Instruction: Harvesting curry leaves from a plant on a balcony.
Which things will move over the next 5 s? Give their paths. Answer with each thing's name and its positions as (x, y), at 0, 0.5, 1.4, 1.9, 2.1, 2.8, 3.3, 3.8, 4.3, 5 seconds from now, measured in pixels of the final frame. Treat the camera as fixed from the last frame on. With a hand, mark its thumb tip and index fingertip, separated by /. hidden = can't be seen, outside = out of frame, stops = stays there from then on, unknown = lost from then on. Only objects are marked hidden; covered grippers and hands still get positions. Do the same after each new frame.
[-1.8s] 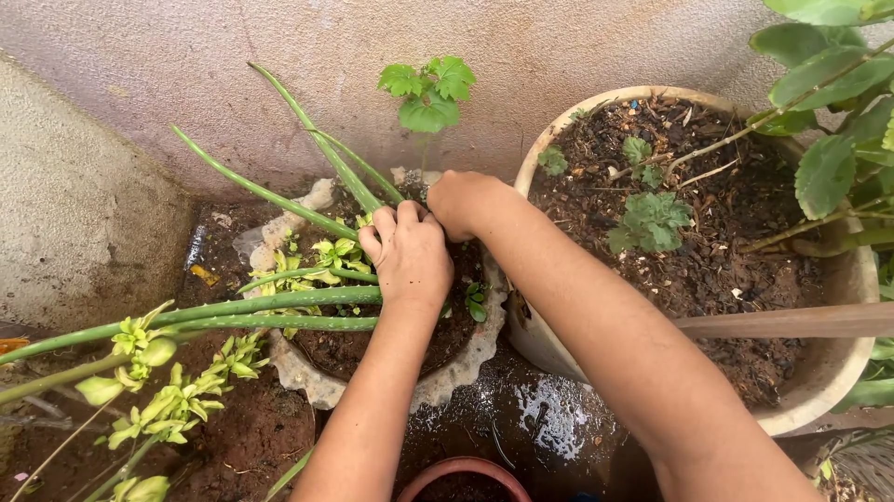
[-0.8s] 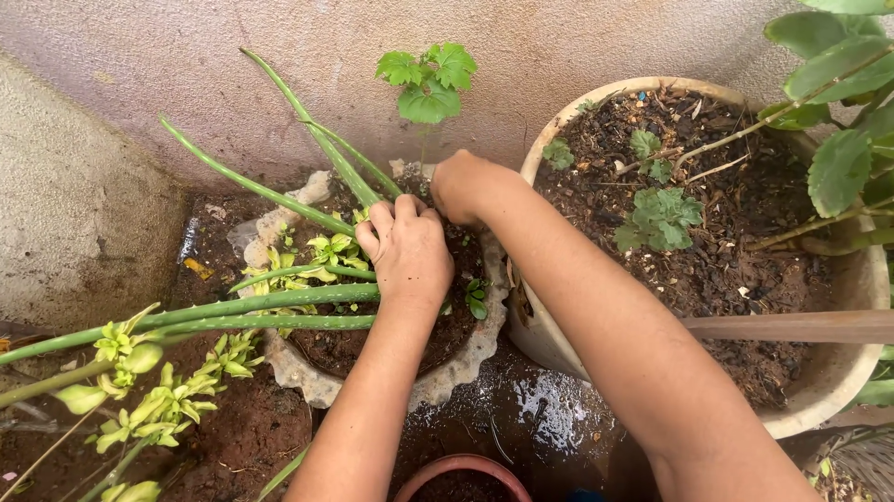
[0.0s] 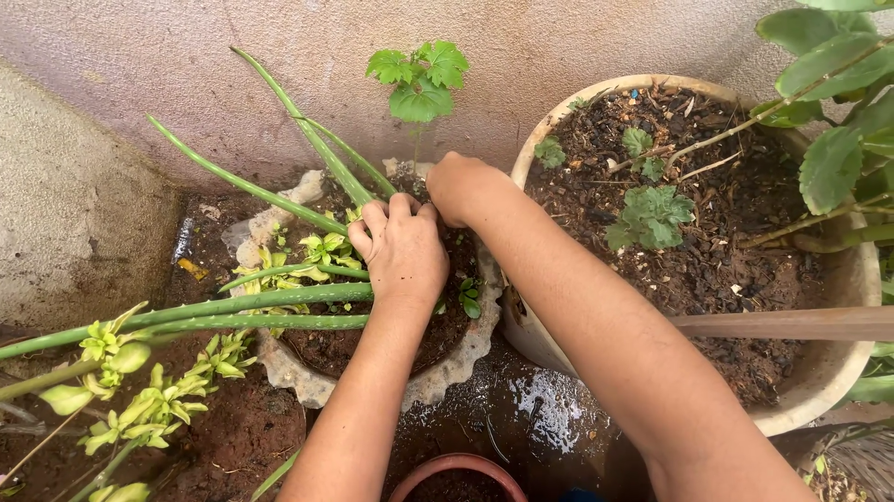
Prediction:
left hand: (421, 243)/(427, 220) (420, 242)/(423, 219) (425, 237)/(425, 221) (424, 238)/(423, 221) (425, 235)/(421, 220) (495, 318)/(482, 286) (510, 392)/(501, 353) (512, 406)/(498, 362) (519, 425)/(505, 378) outside
right hand: (461, 212)/(450, 197) (446, 207)/(448, 193) (457, 231)/(454, 214) (457, 223)/(456, 204) (445, 212)/(451, 191) (449, 197)/(433, 194) (431, 151)/(432, 142) (429, 196)/(414, 182) (437, 221)/(433, 218) outside

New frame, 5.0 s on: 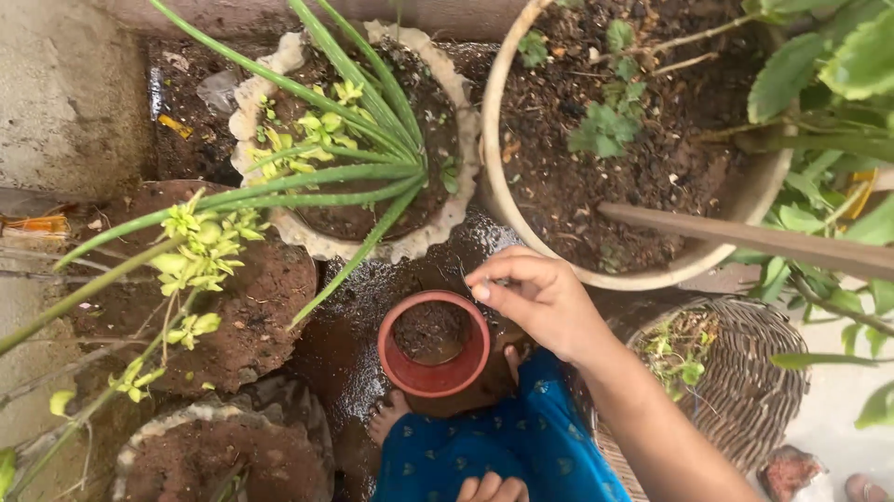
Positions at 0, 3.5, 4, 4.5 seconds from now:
left hand: (497, 481)/(524, 455) outside unknown

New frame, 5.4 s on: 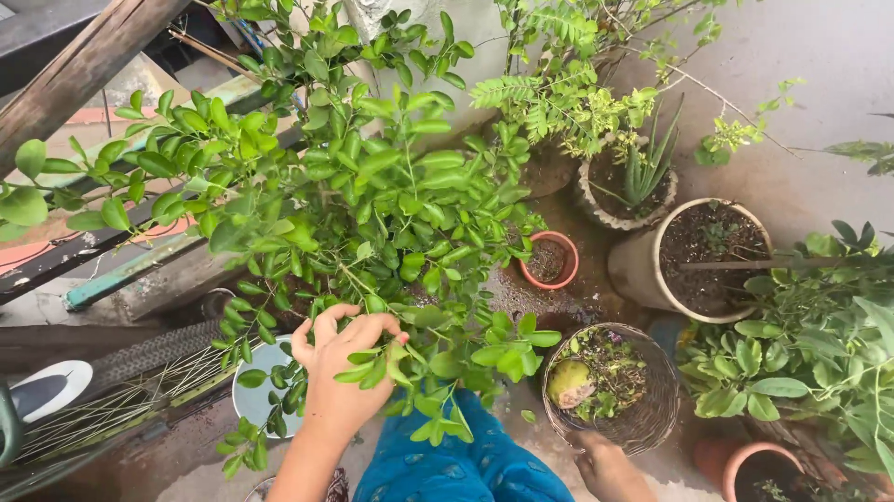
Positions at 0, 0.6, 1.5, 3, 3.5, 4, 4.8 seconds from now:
left hand: (404, 342)/(395, 333) (253, 322)/(236, 315) unknown
right hand: (580, 457)/(569, 433) (539, 404)/(528, 388) (419, 204)/(402, 194) (432, 202)/(428, 194) (586, 377)/(589, 368) unknown

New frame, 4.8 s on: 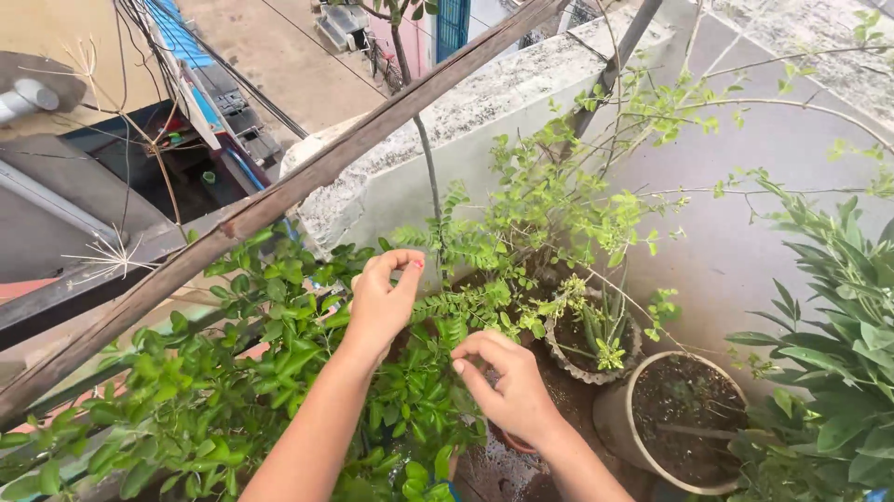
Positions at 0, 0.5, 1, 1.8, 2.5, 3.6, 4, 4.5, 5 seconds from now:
small bunch of curry leaves: hidden hidden hidden (447, 213) (447, 213) (444, 221) (422, 225) (427, 243) (430, 245)
left hand: (419, 264)/(418, 256) (425, 229)/(425, 229) (428, 235)/(433, 236) (429, 234)/(425, 234) (426, 232)/(423, 230) (425, 242)/(422, 237) (419, 261)/(415, 259) (413, 264)/(415, 256) (413, 257)/(415, 247)
right hand: (461, 364)/(459, 354) (466, 219)/(466, 212) (445, 219)/(450, 219) (438, 238)/(442, 237) (435, 238)/(438, 238) (453, 240)/(456, 241) (438, 227)/(429, 221) (441, 239)/(435, 238) (450, 250)/(432, 241)

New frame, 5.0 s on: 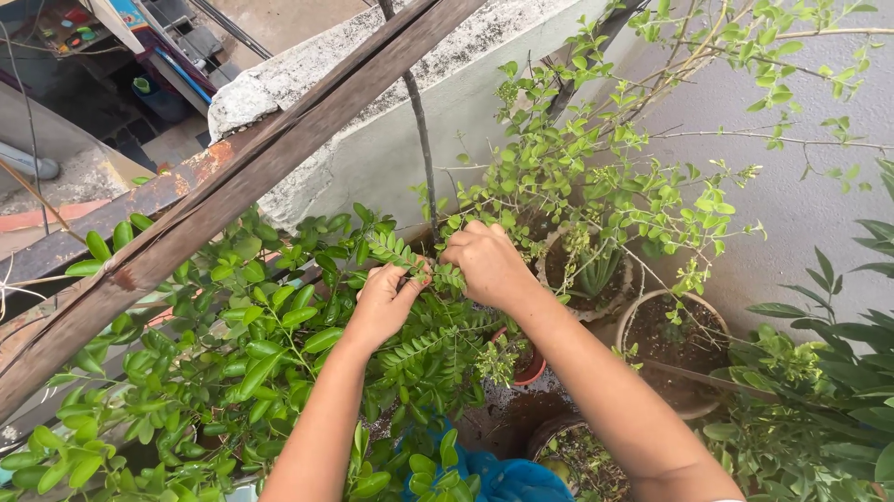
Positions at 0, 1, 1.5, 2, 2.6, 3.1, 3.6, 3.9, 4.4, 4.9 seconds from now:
small bunch of curry leaves: (446, 273) (450, 254) (448, 255) (442, 250) (443, 253) (439, 255) (453, 282) (487, 294) (511, 291) (506, 266)
left hand: (423, 282)/(425, 268) (427, 268)/(426, 260) (430, 269)/(431, 261) (423, 270)/(425, 266) (420, 274)/(423, 268) (416, 275)/(419, 271) (418, 284)/(398, 280) (431, 310)/(419, 263) unknown
right hand: (471, 278)/(448, 266) (468, 272)/(474, 269) (455, 282)/(459, 284) (454, 277)/(450, 278) (450, 284)/(444, 286) (447, 287)/(444, 290) (468, 287)/(467, 277) (502, 304)/(504, 288) (529, 303)/(535, 287) (522, 276)/(526, 262)

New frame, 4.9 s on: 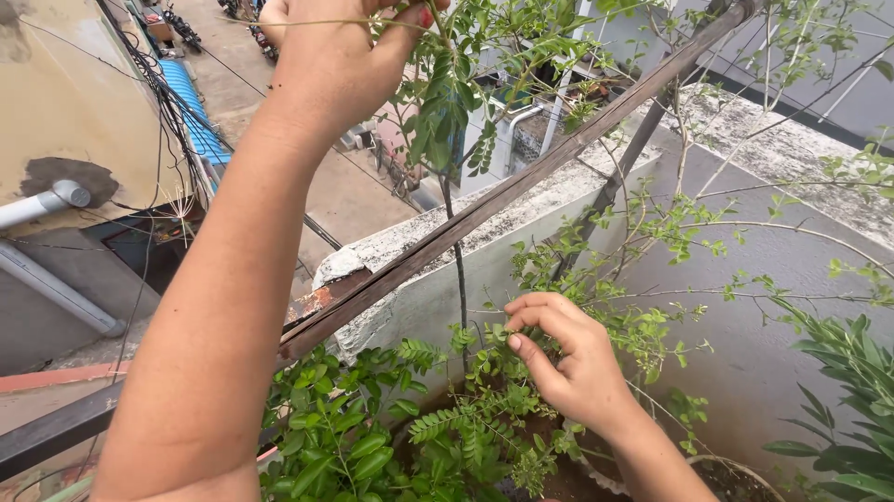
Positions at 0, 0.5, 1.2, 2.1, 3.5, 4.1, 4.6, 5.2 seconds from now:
small bunch of curry leaves: (501, 335) (451, 244) (446, 230) (426, 290) (427, 379) (448, 413) stops
curry leaf sprig: (352, 80) (431, 91) (441, 166) (258, 146) (409, 367) hidden hidden hidden
left hand: (404, 28)/(419, 5) (404, 114)/(422, 100) (422, 155)/(439, 146) (257, 133)/(269, 122) (395, 364)/(413, 353) (426, 402)/(430, 402) (431, 417)/(434, 416) (434, 418)/(438, 417)
right hand: (514, 340)/(515, 330) (471, 257)/(469, 238) (458, 222)/(461, 160) (442, 296)/(442, 271) (437, 386)/(431, 368) (453, 420)/(454, 407) (447, 423)/(448, 408) (447, 420)/(445, 408)

